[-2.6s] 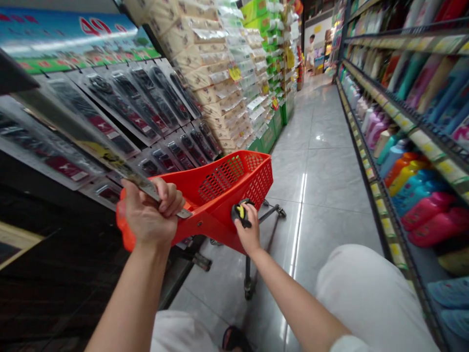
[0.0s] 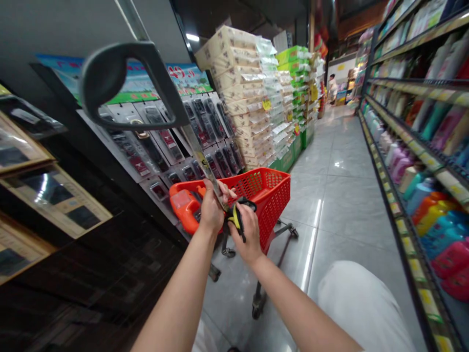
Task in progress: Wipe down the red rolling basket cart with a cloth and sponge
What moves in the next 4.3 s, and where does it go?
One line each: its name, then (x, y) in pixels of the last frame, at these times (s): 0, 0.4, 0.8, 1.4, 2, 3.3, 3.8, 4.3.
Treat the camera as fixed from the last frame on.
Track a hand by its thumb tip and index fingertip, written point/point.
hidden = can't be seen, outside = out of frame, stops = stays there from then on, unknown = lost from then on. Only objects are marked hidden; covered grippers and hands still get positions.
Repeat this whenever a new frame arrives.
red basket cart with flag pole: (253, 198) (248, 196) (244, 200) (253, 201) (263, 202) stops
gray cloth and yellow-black sponge: (238, 215) (234, 213) (236, 223) (242, 232) (277, 235) hidden (271, 243) (276, 210)
left hand: (205, 177)/(225, 194) (204, 178)/(226, 193) (207, 176)/(225, 194) (209, 175)/(227, 194) (216, 174)/(230, 198) (211, 174)/(229, 201) (215, 176)/(229, 200) (218, 174)/(231, 199)
right hand: (234, 225)/(238, 206) (229, 223)/(232, 204) (232, 228)/(235, 216) (236, 238)/(240, 224) (275, 235)/(279, 230) unknown

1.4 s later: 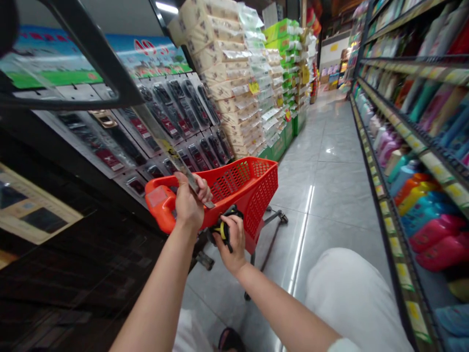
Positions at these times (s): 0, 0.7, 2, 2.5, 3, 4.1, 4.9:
red basket cart with flag pole: (231, 196) (241, 196) (243, 199) (245, 198) (243, 199) (239, 200) (244, 196)
gray cloth and yellow-black sponge: (224, 228) (266, 225) hidden (259, 235) (261, 202) (262, 207) (273, 194)
right hand: (218, 235)/(222, 219) (264, 226)/(268, 220) unknown

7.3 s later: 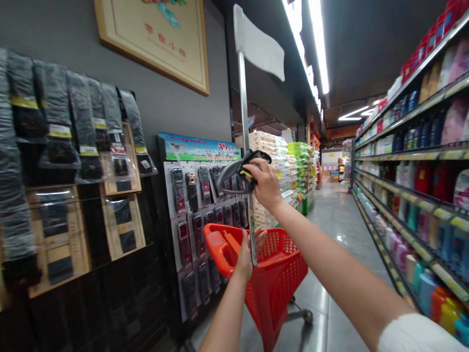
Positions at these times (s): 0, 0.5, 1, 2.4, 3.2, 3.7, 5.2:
red basket cart with flag pole: (267, 269) (267, 273) (262, 270) (270, 261) (275, 263) (268, 268) (278, 262)
gray cloth and yellow-black sponge: (251, 168) (212, 177) (253, 198) (276, 271) (287, 268) (298, 261) (303, 246)
left hand: (244, 231)/(262, 229) (246, 230)/(262, 230) (237, 231)/(262, 229) (239, 248)/(244, 248) (257, 250)/(257, 253) (235, 242)/(234, 241) (255, 249)/(249, 260)
right hand: (248, 175)/(242, 166) (218, 202)/(213, 202) (249, 210)/(246, 200) (272, 274)/(271, 264) (282, 274)/(278, 264) (293, 274)/(287, 262) (296, 248)/(296, 241)

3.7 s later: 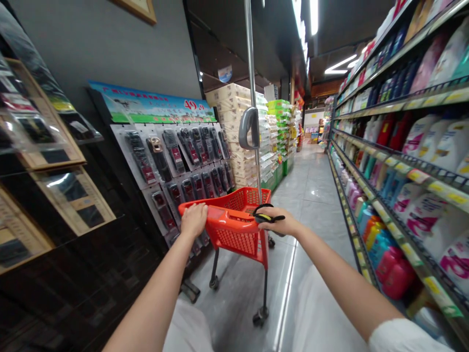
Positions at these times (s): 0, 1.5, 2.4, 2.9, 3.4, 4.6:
red basket cart with flag pole: (238, 223) (247, 217) (240, 221) (247, 216) (246, 215) (242, 214)
gray cloth and yellow-black sponge: (264, 213) (269, 201) (241, 203) (290, 201) (287, 207) (268, 195)
left hand: (206, 205)/(206, 205) (226, 209)/(222, 219) (225, 209)/(223, 219) (222, 209)/(220, 220) (222, 209)/(219, 220) (233, 207)/(231, 216)
right hand: (258, 225)/(255, 216) (263, 204)/(264, 198) (240, 213)/(237, 194) (285, 189)/(285, 191) (294, 198)/(292, 195) (269, 187)/(275, 175)

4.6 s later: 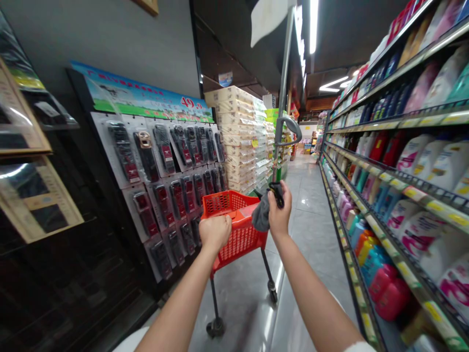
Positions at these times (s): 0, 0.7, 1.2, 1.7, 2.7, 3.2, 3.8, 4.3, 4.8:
red basket cart with flag pole: (236, 225) (238, 228) (239, 226) (240, 224) (242, 228) (241, 233) (238, 228) (245, 234) (252, 238)
gray cloth and yellow-black sponge: (267, 205) (268, 208) (266, 211) (283, 202) (264, 217) (280, 219) (288, 220) (306, 210) (287, 220)
left hand: (227, 216)/(223, 227) (223, 219)/(220, 230) (223, 218)/(218, 230) (224, 218)/(219, 230) (236, 221)/(242, 230) (238, 216)/(258, 226) (263, 214)/(275, 219) (232, 235)/(232, 232) (255, 261)/(246, 246)
right hand: (269, 197)/(276, 183) (263, 209)/(259, 207) (263, 210)/(264, 211) (281, 191)/(284, 192) (262, 217)/(260, 217) (278, 224)/(274, 222) (284, 226)/(282, 221) (297, 213)/(297, 214) (277, 225)/(278, 227)

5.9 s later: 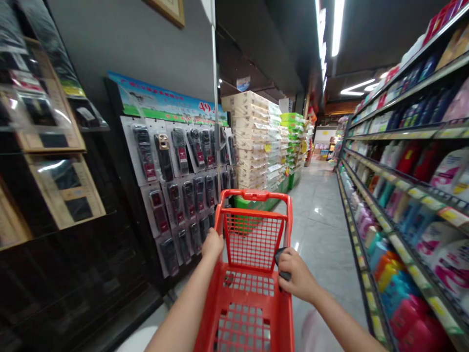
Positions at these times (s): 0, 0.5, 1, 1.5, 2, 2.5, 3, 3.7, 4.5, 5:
red basket cart with flag pole: (249, 274) (246, 267) (245, 266) (250, 261) (247, 260) (245, 264) stops
gray cloth and yellow-black sponge: (282, 262) (258, 214) (236, 219) (258, 221) (265, 196) (225, 196) (237, 199) (253, 195) (271, 208) (226, 213)
left hand: (219, 236)/(214, 234) (212, 244)/(213, 245) (209, 246)/(210, 248) (215, 222)/(212, 228) (214, 229)/(215, 231) stops
right hand: (281, 277)/(282, 282) (258, 222)/(253, 210) (219, 224)/(217, 218) (262, 224)/(257, 218) (250, 195)/(254, 194) (217, 203)/(211, 199) (238, 200)/(232, 194) (256, 204)/(249, 200) (277, 215)/(272, 211) (224, 220)/(221, 217)

